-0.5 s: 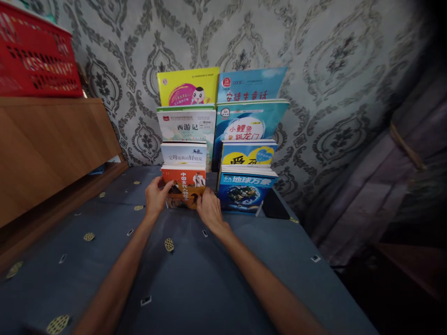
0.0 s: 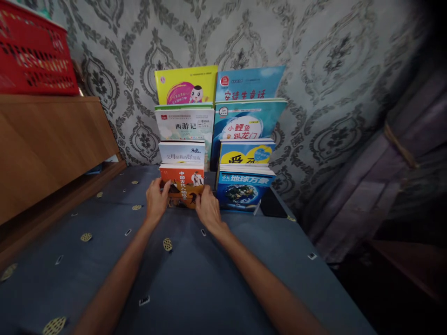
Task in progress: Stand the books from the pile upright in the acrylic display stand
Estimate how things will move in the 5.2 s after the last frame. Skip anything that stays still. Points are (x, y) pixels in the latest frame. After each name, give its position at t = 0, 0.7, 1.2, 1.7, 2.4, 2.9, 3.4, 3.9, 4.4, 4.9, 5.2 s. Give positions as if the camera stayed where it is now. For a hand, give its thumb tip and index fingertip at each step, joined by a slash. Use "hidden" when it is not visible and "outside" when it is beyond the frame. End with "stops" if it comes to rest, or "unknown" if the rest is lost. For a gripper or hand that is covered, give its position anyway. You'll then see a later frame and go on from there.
left hand: (169, 181)/(168, 183) (170, 181)/(169, 185) (170, 182)/(169, 184) (168, 186)/(167, 180) (168, 202)/(168, 192) (169, 198)/(162, 178) (165, 191)/(161, 172) (165, 189)/(163, 172) (164, 174)/(166, 164) (166, 176)/(167, 167) (165, 183)/(167, 174)
right hand: (200, 195)/(201, 191) (200, 195)/(201, 193) (200, 196)/(201, 192) (200, 197)/(200, 192) (197, 203)/(201, 194) (197, 202)/(202, 197) (195, 201)/(200, 197) (195, 201)/(198, 194) (193, 177)/(204, 160) (194, 177)/(204, 158) (190, 190)/(205, 172)

